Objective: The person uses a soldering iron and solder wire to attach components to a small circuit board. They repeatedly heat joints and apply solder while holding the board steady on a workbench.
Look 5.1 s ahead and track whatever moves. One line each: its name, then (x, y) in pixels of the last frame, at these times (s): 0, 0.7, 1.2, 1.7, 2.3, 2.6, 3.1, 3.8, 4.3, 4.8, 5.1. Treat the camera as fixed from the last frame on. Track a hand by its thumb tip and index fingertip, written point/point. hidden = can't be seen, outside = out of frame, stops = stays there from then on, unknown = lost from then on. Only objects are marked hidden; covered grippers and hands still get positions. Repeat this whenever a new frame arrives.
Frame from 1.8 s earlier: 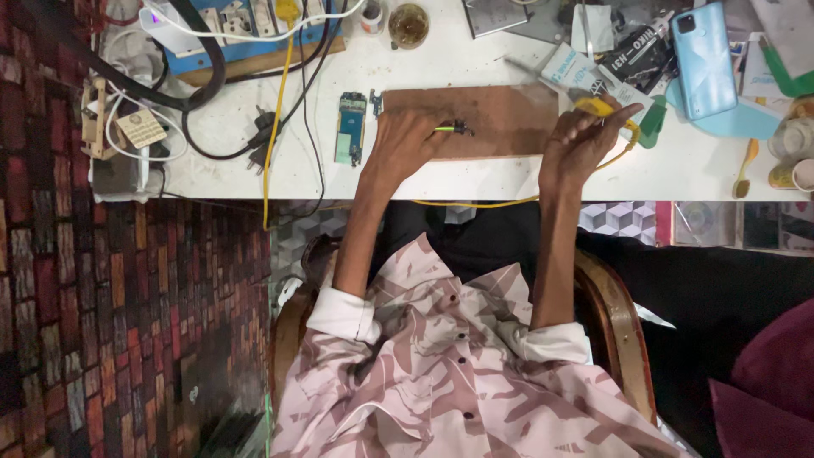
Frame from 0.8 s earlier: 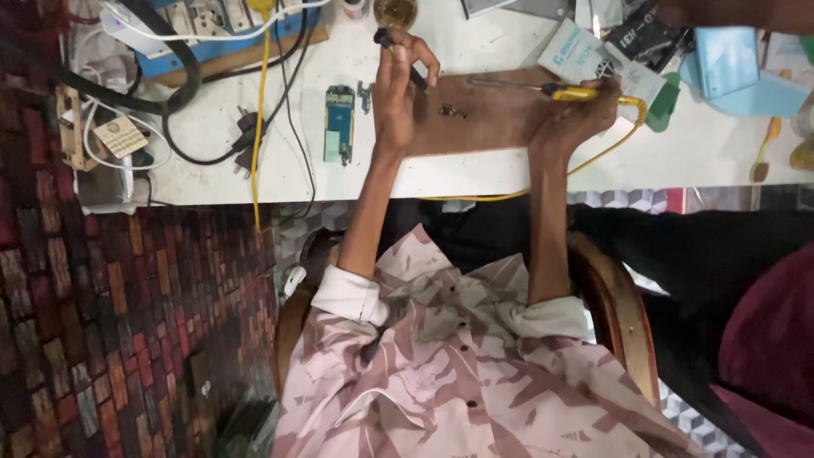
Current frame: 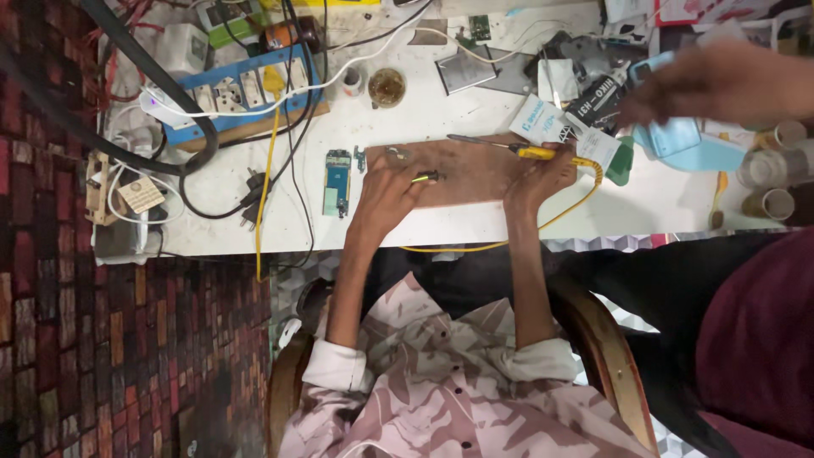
yellow soldering iron: (529, 151) (525, 155) (519, 159) stops
black and yellow-green screwdriver: (424, 178) (380, 144) (391, 146) (395, 148) (403, 145) (403, 144) (402, 149) (403, 148) (404, 146) (402, 152) (401, 153)
left hand: (427, 182)/(425, 168) (361, 136)/(387, 145) (373, 133)/(392, 145) (380, 141)/(393, 147) (398, 140)/(407, 148) (398, 133)/(410, 142) (397, 141)/(412, 145) (398, 139)/(410, 148) (398, 134)/(412, 144) (396, 139)/(409, 146) (397, 143)/(410, 148)

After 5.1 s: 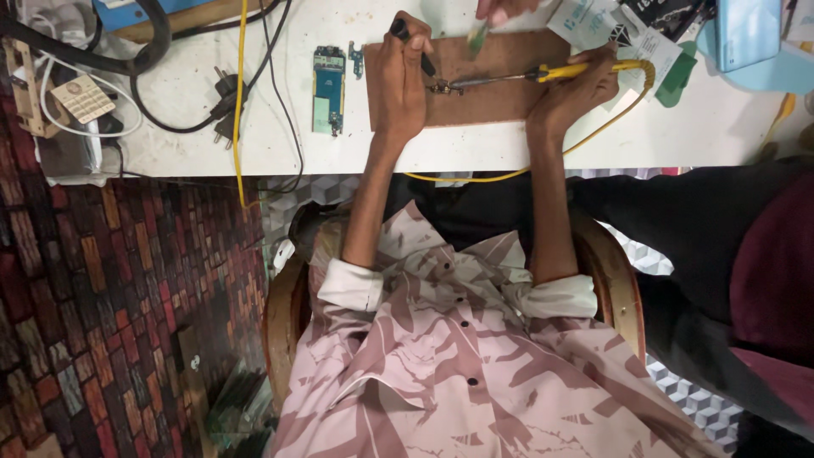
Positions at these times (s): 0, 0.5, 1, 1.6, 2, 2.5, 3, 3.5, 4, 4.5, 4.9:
black and yellow-green screwdriver: (417, 51) (418, 44) (416, 44) (419, 44) (414, 48) (393, 45) (396, 49) (400, 48) (383, 49) (402, 44) (410, 48)
left hand: (414, 34)/(428, 45) (415, 25)/(429, 33) (414, 26)/(427, 33) (419, 25)/(429, 40) (411, 35)/(426, 41) (376, 35)/(399, 41) (391, 33)/(409, 42) (388, 33)/(409, 45) (362, 26)/(387, 41) (392, 29)/(412, 43) (405, 31)/(422, 44)

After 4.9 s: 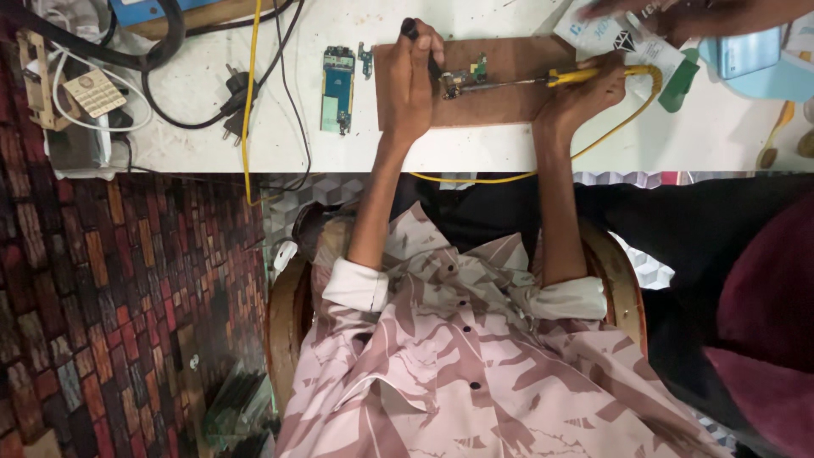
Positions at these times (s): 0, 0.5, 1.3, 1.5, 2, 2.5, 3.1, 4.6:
yellow soldering iron: (560, 78) (560, 73) (559, 80) (565, 80) (573, 75) (579, 75) (581, 77) (579, 82)
black and yellow-green screwdriver: (425, 53) (426, 50) (415, 60) (396, 73) (449, 87) (450, 74) (448, 84) (415, 106)
left hand: (421, 38)/(436, 50) (425, 40)/(442, 49) (414, 50)/(428, 57) (410, 77)/(427, 78) (450, 96)/(448, 69) (462, 99)/(446, 60) (445, 93)/(453, 72) (414, 102)/(431, 82)
right hand: (619, 63)/(595, 67) (626, 56)/(592, 70) (628, 61)/(597, 72) (631, 66)/(600, 74) (637, 68)/(601, 73) (642, 70)/(611, 76) (638, 72)/(611, 81) (636, 78)/(611, 83)

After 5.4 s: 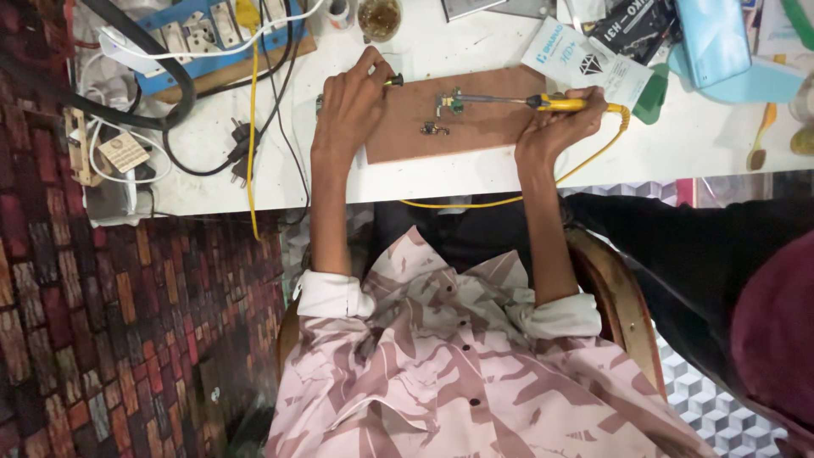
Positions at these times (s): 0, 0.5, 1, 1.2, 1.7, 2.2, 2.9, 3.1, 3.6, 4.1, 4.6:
black and yellow-green screwdriver: (390, 81) (424, 29) (422, 3) outside (398, 121) (423, 120) (414, 120) (423, 123) (416, 127) (359, 120) (376, 92)
small dark circuit board: (435, 129) (435, 129) (435, 129) (435, 129) (437, 124) (434, 124) (432, 113) stops
small narrow circuit board with metal connector: (440, 104) (440, 104) (440, 104) (440, 104) (440, 104) (440, 95) (414, 86) stops
left hand: (375, 87)/(383, 79) (456, 26)/(458, 24) outside outside (427, 135)/(415, 104) (444, 134)/(434, 95) (429, 121)/(416, 105) (428, 122)/(422, 115) (415, 126)/(420, 107) (349, 130)/(369, 95) (340, 72)/(382, 90)

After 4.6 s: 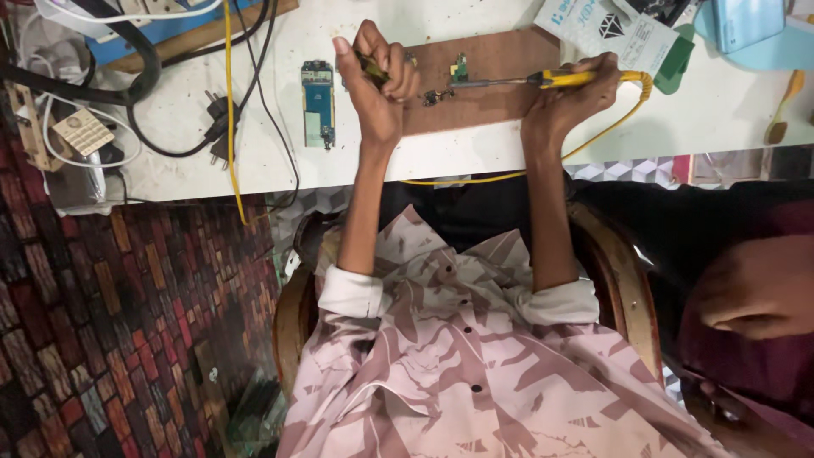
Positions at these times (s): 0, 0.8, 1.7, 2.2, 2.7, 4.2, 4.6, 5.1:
black and yellow-green screwdriver: (375, 71) (385, 73) (383, 70) (383, 74) (388, 93) (381, 78) (372, 78) (373, 78)
left hand: (333, 49)/(381, 68) (341, 48)/(393, 68) (339, 49)/(390, 68) (342, 53)/(392, 75) (347, 71)/(395, 94) (339, 48)/(387, 75) (329, 51)/(381, 77) (334, 55)/(384, 79)

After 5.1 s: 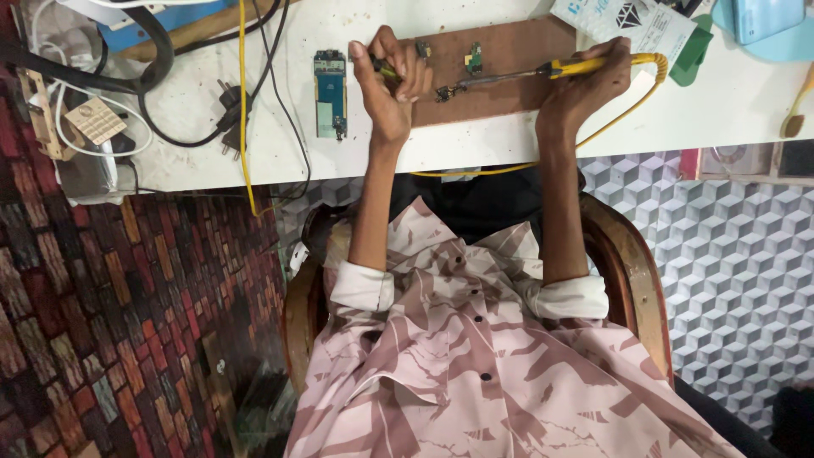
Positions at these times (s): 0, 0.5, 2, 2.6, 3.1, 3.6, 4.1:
yellow soldering iron: (563, 67) (559, 69) (609, 24) (601, 34) (567, 49) (564, 49) (558, 50)
black and yellow-green screwdriver: (388, 71) (399, 69) (445, 87) (370, 106) (378, 76) (385, 72) (376, 77)
small dark circuit board: (446, 92) (448, 83) (460, 78) (450, 85) stops
left hand: (350, 47)/(398, 73) (361, 45)/(408, 71) (428, 98)/(437, 68) (381, 87)/(400, 56) (352, 45)/(388, 83) (356, 44)/(391, 83) (347, 49)/(383, 83)
right hand: (631, 47)/(596, 62) (621, 48)/(593, 54) (649, 43)/(620, 10) (655, 32)/(610, 31) (629, 28)/(590, 37) (621, 28)/(581, 42) (613, 28)/(577, 41)

